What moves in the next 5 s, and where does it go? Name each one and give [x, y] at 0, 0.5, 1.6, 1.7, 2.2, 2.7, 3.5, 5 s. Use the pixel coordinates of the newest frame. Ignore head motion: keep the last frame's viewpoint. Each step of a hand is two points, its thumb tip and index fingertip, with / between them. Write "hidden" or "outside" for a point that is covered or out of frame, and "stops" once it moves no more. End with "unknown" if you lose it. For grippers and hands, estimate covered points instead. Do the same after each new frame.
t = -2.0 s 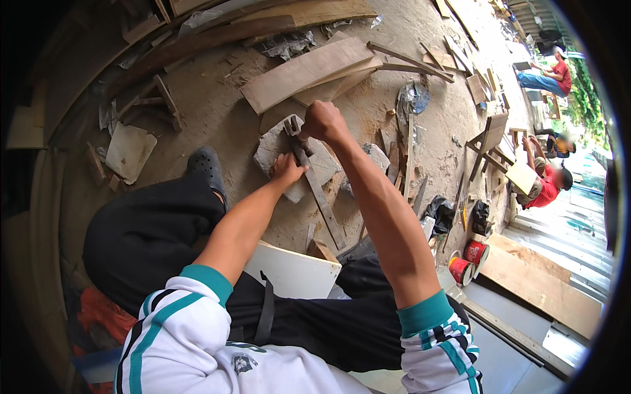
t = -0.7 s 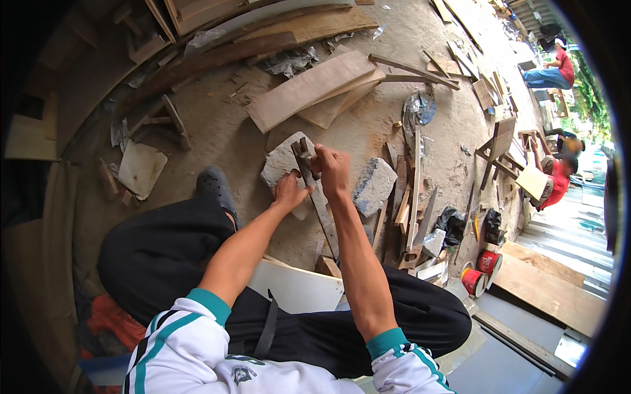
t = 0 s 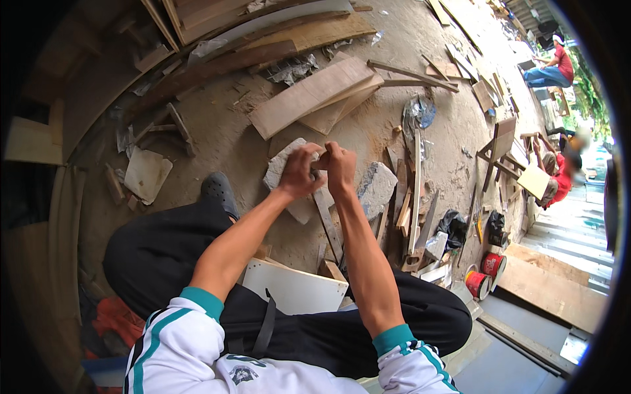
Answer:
claw hammer with wooden handle: [317, 163] [324, 166] [343, 197] [350, 196] [402, 216] [413, 222] [385, 242] [418, 286]
small nail: hidden hidden hidden hidden [375, 176] [374, 183] [389, 202] [423, 258]
left hand: [325, 173]/[317, 148] [344, 169]/[339, 161] [334, 200]/[337, 184] [319, 179]/[315, 168] [366, 163]/[372, 170] [369, 181]/[380, 177] [383, 199]/[396, 196] [421, 252]/[424, 251]
right hand: [328, 144]/[322, 155] [295, 100]/[316, 79] [347, 216]/[355, 213] [356, 218]/[362, 213] [402, 250]/[416, 229] [406, 253]/[421, 240] [392, 254]/[398, 253] [428, 267]/[428, 263]

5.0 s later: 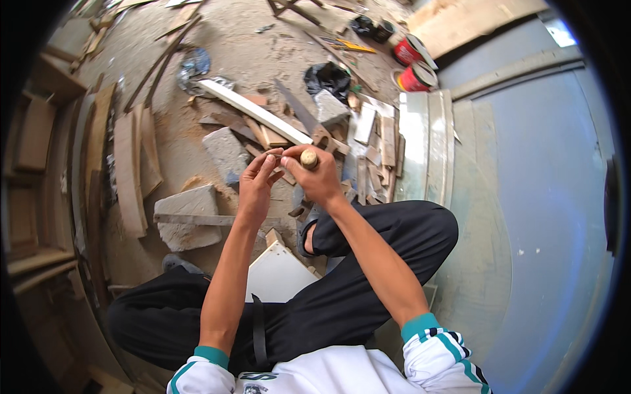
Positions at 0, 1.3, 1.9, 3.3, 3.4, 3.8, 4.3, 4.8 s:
claw hammer with wooden handle: [307, 180] [281, 146] [344, 119] [237, 182] [239, 177] [242, 165] [238, 178] [246, 179]
left hand: [270, 158]/[278, 150] [225, 208]/[215, 207] [258, 175]/[246, 166] [195, 209]/[187, 220] [196, 210]/[188, 220] [176, 220]/[177, 216] [178, 233]/[178, 244] [201, 232]/[192, 216]
right hand: [287, 160]/[287, 155] [276, 145]/[277, 143] [339, 113]/[343, 113] [225, 177]/[238, 173] [230, 165]/[245, 165] [244, 154]/[248, 155] [246, 183]/[255, 187] [257, 193]/[259, 179]

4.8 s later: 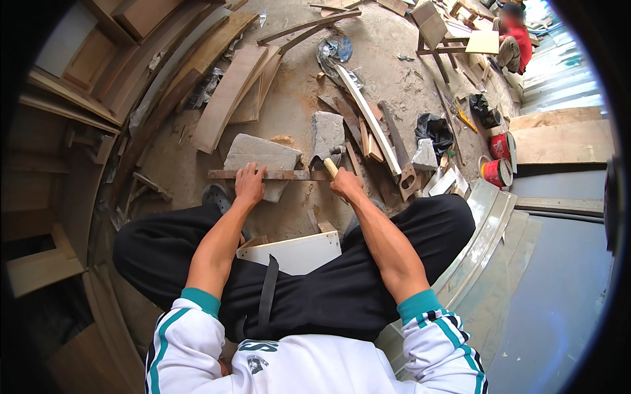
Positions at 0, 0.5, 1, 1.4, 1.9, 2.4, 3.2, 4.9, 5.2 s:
claw hammer with wooden handle: [331, 167] [350, 162] [333, 167] [325, 173] [331, 176] [322, 179] [323, 176] [365, 151] [348, 172]
narrow dark wooden strip: [273, 174] [284, 174] [296, 162] [294, 164] [295, 164] [295, 163] [295, 162] [295, 159] [294, 142]
left hand: [261, 185]/[264, 166] [272, 182]/[273, 171] [286, 174]/[278, 152] [288, 184]/[276, 158] [288, 186]/[276, 158] unknown
right hand: [334, 184]/[341, 175] [339, 172]/[348, 181] [324, 176]/[330, 188] [317, 183]/[324, 191] [318, 185]/[324, 190] [317, 188]/[324, 194] [320, 183]/[326, 191] [363, 166]/[372, 177] [346, 186]/[356, 194]

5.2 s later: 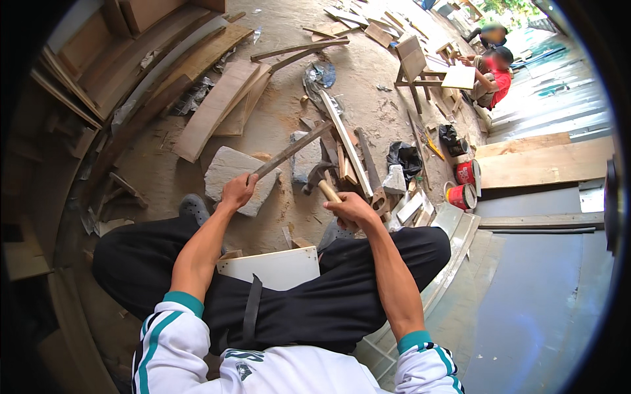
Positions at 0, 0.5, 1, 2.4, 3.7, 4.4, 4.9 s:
claw hammer with wooden handle: [328, 191] [309, 200] [314, 190] [265, 164] [256, 161] [238, 173] [238, 175]
narrow dark wooden strip: [276, 161] [299, 165] [304, 158] [263, 167] [269, 166] stops
left hand: [257, 178]/[250, 181] [267, 175]/[262, 179] [273, 176]/[269, 183] [247, 195]/[240, 183] [269, 172]/[265, 175] [231, 172]/[235, 172] [241, 162]/[244, 169]
right hand: [325, 204]/[334, 212] [310, 209]/[319, 219] [311, 198]/[318, 211] [267, 143]/[267, 158] [255, 112]/[246, 105] [203, 164]/[196, 147] [278, 167]/[278, 171]

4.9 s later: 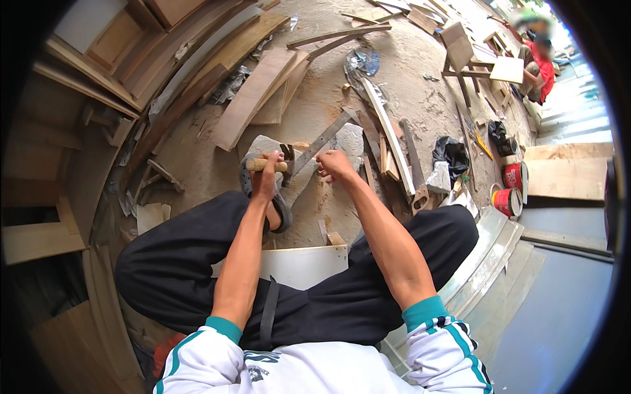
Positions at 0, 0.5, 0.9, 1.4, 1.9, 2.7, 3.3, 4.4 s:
claw hammer with wooden handle: [272, 165] [258, 182] [266, 185] [315, 184] [335, 178] [345, 190] [358, 210] [364, 213]
narrow dark wooden strip: [310, 153] [310, 153] [310, 153] [310, 153] [310, 153] [310, 153] [310, 153] [285, 154]
left hand: [275, 152]/[278, 159] [241, 158]/[237, 175] [245, 160]/[242, 179] [318, 162]/[309, 175] [348, 172]/[338, 182] [367, 181]/[354, 193] [359, 231]/[368, 206] [269, 175]/[265, 162]
right hand: [316, 157]/[316, 161] [302, 178]/[297, 169] [316, 172]/[309, 170] [387, 184]/[386, 184] [434, 186]/[433, 187] [357, 193]/[353, 204] [357, 187]/[349, 195] [358, 202]/[358, 209]

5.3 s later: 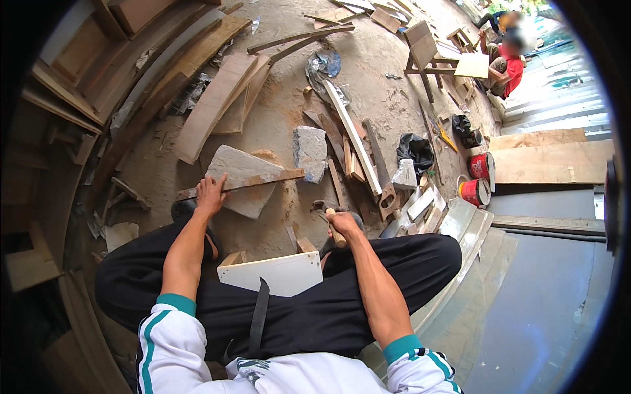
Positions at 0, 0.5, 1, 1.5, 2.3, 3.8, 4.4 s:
claw hammer with wooden handle: [333, 225] [331, 212] [332, 206] [324, 197] [316, 188] [315, 191] [334, 202]
narrow dark wooden strip: [242, 182] [238, 184] [236, 188] [234, 188] [233, 190] [236, 184] [246, 169]
left hand: [227, 195]/[225, 174] [249, 185]/[241, 166] [262, 173]/[254, 157] [257, 174]/[255, 156] [260, 167]/[256, 156] [264, 164]/[253, 147] [263, 163]/[260, 156]
right hand: [326, 215]/[327, 220] [323, 207]/[323, 209] [323, 207]/[327, 207] [316, 194]/[317, 197] [303, 189]/[307, 189] [307, 193]/[312, 200] [322, 204]/[330, 211]

